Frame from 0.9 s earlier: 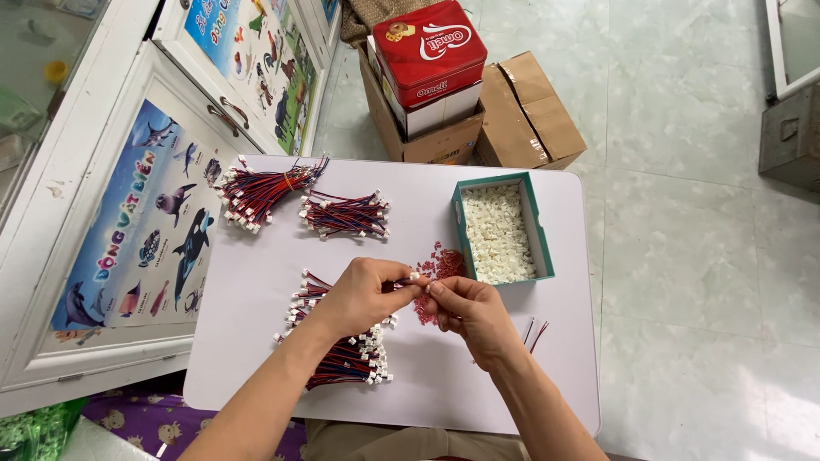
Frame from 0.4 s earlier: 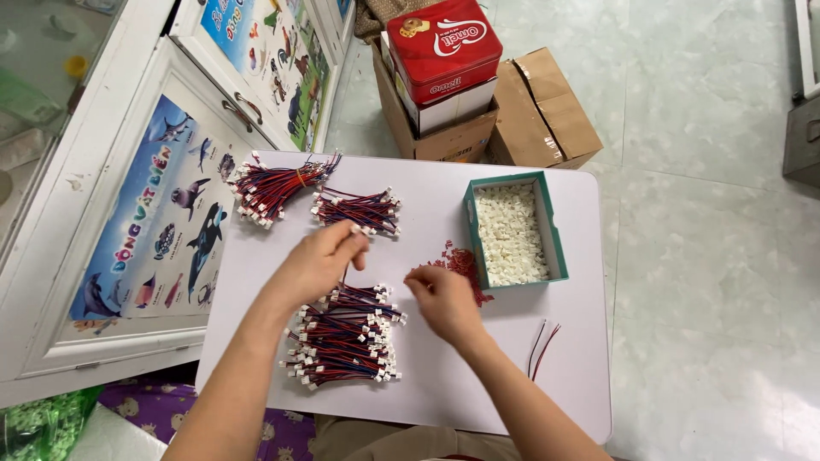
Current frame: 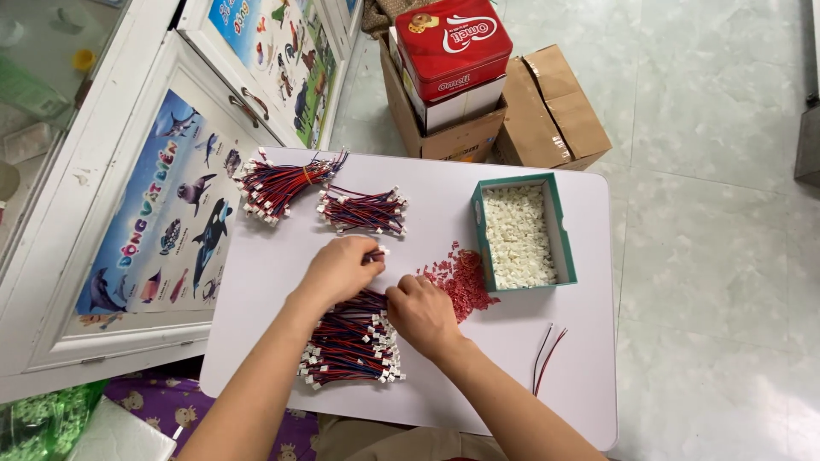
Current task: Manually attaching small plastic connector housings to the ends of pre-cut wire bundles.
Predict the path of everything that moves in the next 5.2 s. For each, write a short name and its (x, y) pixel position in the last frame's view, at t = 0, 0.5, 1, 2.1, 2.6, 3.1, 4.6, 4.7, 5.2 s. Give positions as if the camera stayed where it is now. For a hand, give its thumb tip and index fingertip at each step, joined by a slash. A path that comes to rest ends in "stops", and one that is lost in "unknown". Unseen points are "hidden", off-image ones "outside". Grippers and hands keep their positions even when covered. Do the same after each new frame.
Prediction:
small bunch of red and blue wires with white connectors: (374, 256) (415, 259) (422, 265) (426, 284) (412, 271) (389, 260) (415, 288) (412, 284) (413, 280)
single red and blue wire with white connectors: hidden (402, 303) (434, 278) (432, 287) (423, 278) hidden hidden hidden hidden
left hand: (382, 265)/(373, 257) (416, 266)/(411, 260) (438, 279)/(436, 274) (439, 288)/(440, 276) (434, 288)/(434, 279) (398, 270)/(391, 265) (438, 292)/(434, 281) stops
right hand: (391, 305)/(394, 301) (418, 305)/(415, 300) (449, 277)/(441, 285) (454, 281)/(445, 292) (438, 282)/(428, 289) (398, 312)/(405, 311) (447, 289)/(441, 302) (448, 288)/(441, 300) (448, 289)/(439, 294)

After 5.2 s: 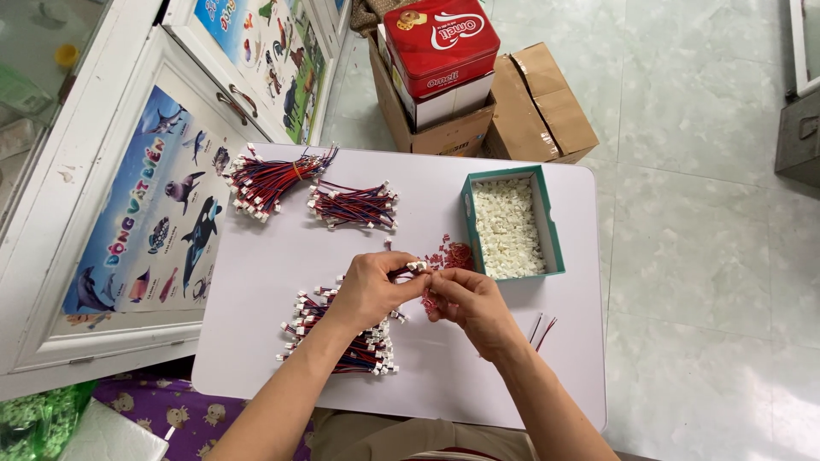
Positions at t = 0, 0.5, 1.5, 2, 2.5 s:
small bunch of red and blue wires with white connectors: (404, 270) (396, 284) (375, 252) (402, 245) (406, 246)
single red and blue wire with white connectors: hidden hidden hidden (380, 298) (407, 291)
left hand: (427, 277)/(426, 271) (420, 291)/(429, 279) (385, 255)/(382, 257) (407, 250)/(402, 246) (409, 257)/(403, 252)
right hand: (438, 278)/(430, 284) (440, 284)/(433, 288) (413, 281)/(409, 281) (396, 307)/(401, 303) (431, 289)/(424, 291)

